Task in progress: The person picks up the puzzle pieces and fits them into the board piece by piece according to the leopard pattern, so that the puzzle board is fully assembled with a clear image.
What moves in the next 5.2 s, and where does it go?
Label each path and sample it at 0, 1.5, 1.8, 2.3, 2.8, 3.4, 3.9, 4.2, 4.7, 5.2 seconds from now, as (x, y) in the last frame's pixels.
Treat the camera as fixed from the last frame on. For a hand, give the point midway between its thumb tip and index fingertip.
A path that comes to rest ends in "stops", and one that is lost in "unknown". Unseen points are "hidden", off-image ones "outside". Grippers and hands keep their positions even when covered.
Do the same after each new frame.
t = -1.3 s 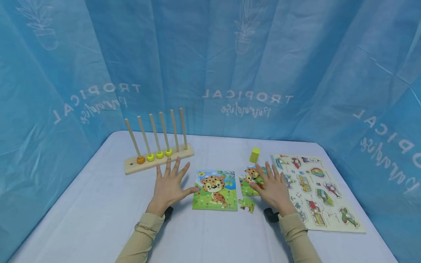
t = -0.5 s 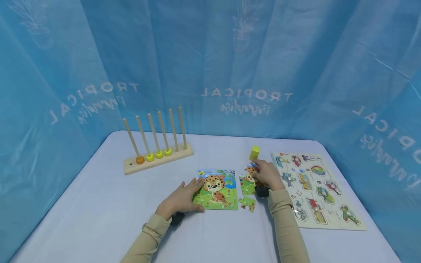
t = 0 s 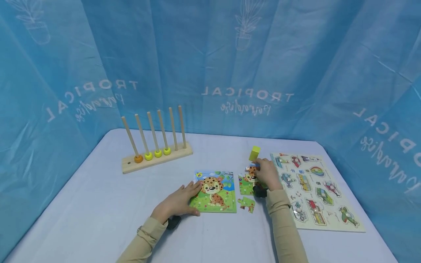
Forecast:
leopard forehead jigsaw piece: (251, 170) (239, 171) (240, 173) (237, 169) (216, 184) (214, 178) stops
right hand: (249, 166) (235, 170) (236, 172) (234, 169) (212, 188) (207, 181) (208, 177) (232, 167) (262, 172) (263, 173)

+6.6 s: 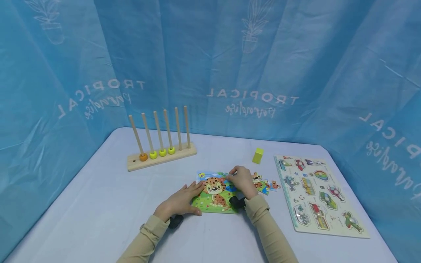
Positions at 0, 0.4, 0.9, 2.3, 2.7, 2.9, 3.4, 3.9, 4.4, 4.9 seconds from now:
sky and bee jigsaw piece: (272, 185) (272, 185) hidden (274, 185) (272, 183) (273, 185) (274, 183) (272, 186) (230, 182) (207, 177)
right hand: (223, 177) (225, 176) (251, 169) (267, 184) (261, 183) (265, 183) (267, 186) (268, 182) (227, 176) (206, 176)

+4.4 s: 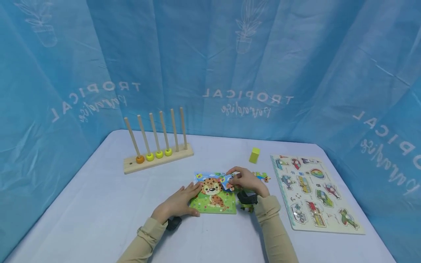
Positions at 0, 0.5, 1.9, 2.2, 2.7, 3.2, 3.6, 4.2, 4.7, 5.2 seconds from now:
sky and bee jigsaw piece: (227, 182) (204, 178) (201, 177) stops
leopard cheek and grass jigsaw piece: (241, 177) (241, 177) (242, 175) (242, 177) (244, 179) (232, 175) (209, 187) (205, 191) stops
right hand: (224, 176) (204, 176) (236, 174) (236, 180) (236, 180) (227, 174) (207, 187) (202, 189) (201, 187) (216, 178)

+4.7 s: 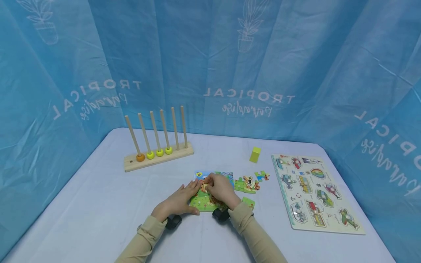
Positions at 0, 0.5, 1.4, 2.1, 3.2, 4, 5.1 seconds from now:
leopard face jigsaw piece: hidden hidden (251, 177) (213, 188) stops
right hand: (202, 185) (216, 176) (241, 176) (213, 180) (214, 177) (258, 165) (251, 171)

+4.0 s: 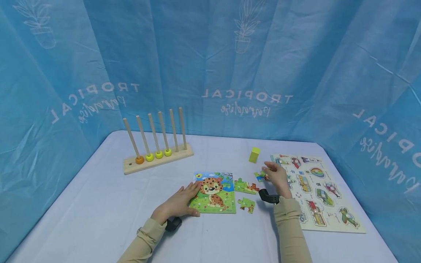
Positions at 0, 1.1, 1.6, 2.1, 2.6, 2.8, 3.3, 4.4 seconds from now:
pond and grass jigsaw piece: (261, 177) (256, 174) (255, 173) (244, 174) (230, 185) (228, 186) stops
right hand: (257, 165) (250, 171) (252, 168) (239, 171) (221, 184) (220, 186) (220, 187) (240, 183)

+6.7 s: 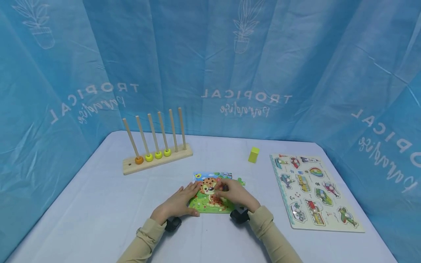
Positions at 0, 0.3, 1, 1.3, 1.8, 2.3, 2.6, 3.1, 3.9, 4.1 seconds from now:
green grass corner jigsaw piece: (241, 182) (241, 182) (240, 184) (243, 179) (223, 190) (206, 200) (203, 202) stops
right hand: (211, 191) (228, 179) (233, 181) (233, 178) (217, 181) (203, 193) (198, 193) (196, 190) (237, 186) (242, 192)

